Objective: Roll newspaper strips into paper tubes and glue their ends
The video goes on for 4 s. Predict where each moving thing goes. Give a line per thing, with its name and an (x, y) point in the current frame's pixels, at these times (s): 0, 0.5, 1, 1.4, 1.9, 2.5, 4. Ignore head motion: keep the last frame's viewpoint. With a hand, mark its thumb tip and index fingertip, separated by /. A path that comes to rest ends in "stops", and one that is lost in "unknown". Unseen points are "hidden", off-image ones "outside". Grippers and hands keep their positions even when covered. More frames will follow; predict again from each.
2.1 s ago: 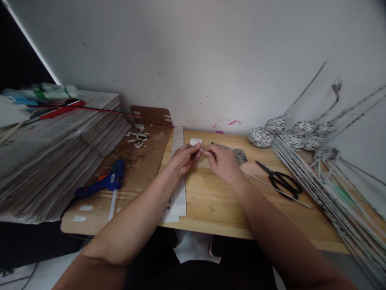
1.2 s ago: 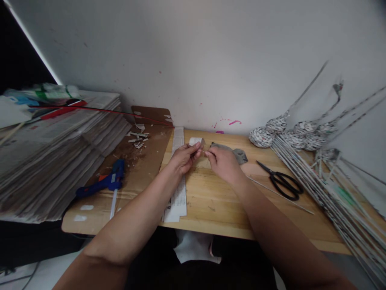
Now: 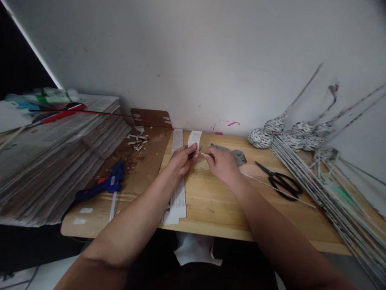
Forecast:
rolled newspaper tube: (253, 178) (254, 180) (255, 182) (256, 183) (257, 185) stops

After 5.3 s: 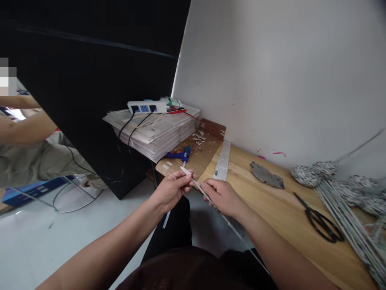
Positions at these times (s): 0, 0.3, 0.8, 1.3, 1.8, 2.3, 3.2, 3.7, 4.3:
rolled newspaper tube: (225, 218) (190, 220) (180, 217) (189, 216) (204, 215) (215, 211) (215, 209) stops
blue hot glue gun: (183, 154) (183, 154) (186, 151) (213, 147) (231, 180) (236, 184) (240, 187) (237, 188) (235, 188)
left hand: (192, 176)/(192, 173) (162, 184)/(164, 179) (157, 184)/(158, 180) (168, 178)/(170, 173) (188, 177)/(185, 177) (202, 176)/(202, 175) (205, 175)/(205, 171) stops
right hand: (202, 183)/(201, 194) (189, 168)/(190, 171) (168, 151)/(171, 154) (202, 163)/(209, 162) (222, 190)/(219, 185) (233, 190)/(227, 196) (233, 194)/(222, 194) (227, 195)/(222, 199) (226, 196)/(227, 211)

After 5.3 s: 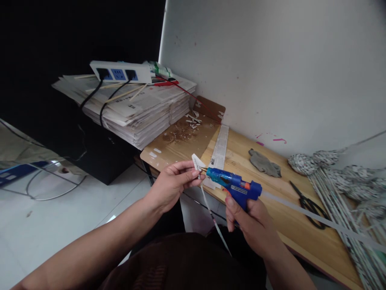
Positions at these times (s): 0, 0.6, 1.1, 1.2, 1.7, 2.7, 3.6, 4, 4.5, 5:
rolled newspaper tube: (210, 212) (209, 211) (204, 210) (202, 210) (187, 210) (240, 222) (269, 225) (273, 240) (274, 259) (283, 274)
blue hot glue gun: (238, 188) (237, 188) (234, 180) (233, 168) (188, 140) (185, 142) stops
left hand: (200, 172)/(201, 166) (197, 173)/(196, 166) (192, 171)/(190, 165) (187, 170)/(185, 164) (168, 170)/(167, 163) (214, 175)/(209, 171) (246, 195)/(242, 191) (245, 197)/(242, 192) (248, 202)/(244, 196) (254, 210)/(249, 205)
right hand: (226, 198)/(228, 213) (225, 198)/(226, 213) (222, 184)/(220, 188) (221, 175)/(219, 178) (193, 133)/(188, 135) (217, 191)/(219, 192) (252, 210)/(249, 211) (252, 209)/(245, 220) (252, 209)/(246, 226) (261, 223)/(253, 239)

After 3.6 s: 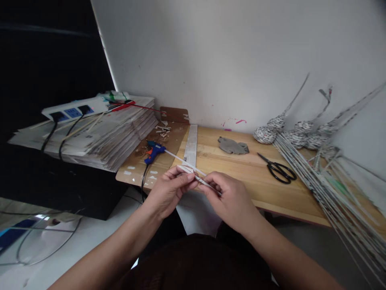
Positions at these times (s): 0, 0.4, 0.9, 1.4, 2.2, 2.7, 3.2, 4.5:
rolled newspaper tube: (217, 193) (222, 203) (226, 219) (235, 228) (226, 204) (350, 221) hidden hidden
left hand: (194, 176)/(191, 174) (195, 177)/(193, 174) (198, 181)/(199, 177) (205, 186)/(205, 184) (200, 172)/(197, 170) (189, 170)/(187, 165) (173, 172)/(174, 168) (179, 169)/(181, 167)
right hand: (203, 186)/(204, 188) (202, 185)/(203, 197) (205, 186)/(205, 201) (213, 194)/(213, 210) (230, 212)/(224, 221) (340, 186)/(329, 181) (305, 154)/(301, 151) (197, 170)/(197, 171)

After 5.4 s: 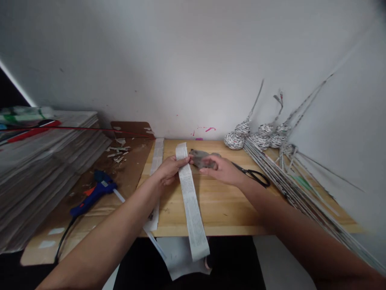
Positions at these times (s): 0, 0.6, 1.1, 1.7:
gray cloth: (203, 160) (182, 158) (190, 156) (194, 141)
left hand: (192, 159)/(193, 158) (205, 164)/(208, 160) (191, 162)/(189, 155) (187, 148)/(189, 149)
right hand: (201, 171)/(202, 163) (204, 163)/(195, 159) (205, 152)/(204, 158) (196, 161)/(197, 167)

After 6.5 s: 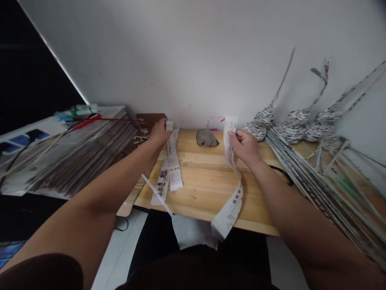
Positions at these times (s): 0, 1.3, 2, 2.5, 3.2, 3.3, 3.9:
newspaper strip: (238, 184) (215, 191) (209, 185) (206, 187) (199, 178) (200, 180) (192, 180)
newspaper strip: hidden (172, 161) (166, 158) (167, 153) stops
right hand: (229, 132)/(237, 143) (216, 138)/(214, 147) (203, 153)/(208, 160) (199, 154)/(203, 163) (200, 189)/(191, 194) (200, 183)/(194, 190) (193, 150)/(178, 162)

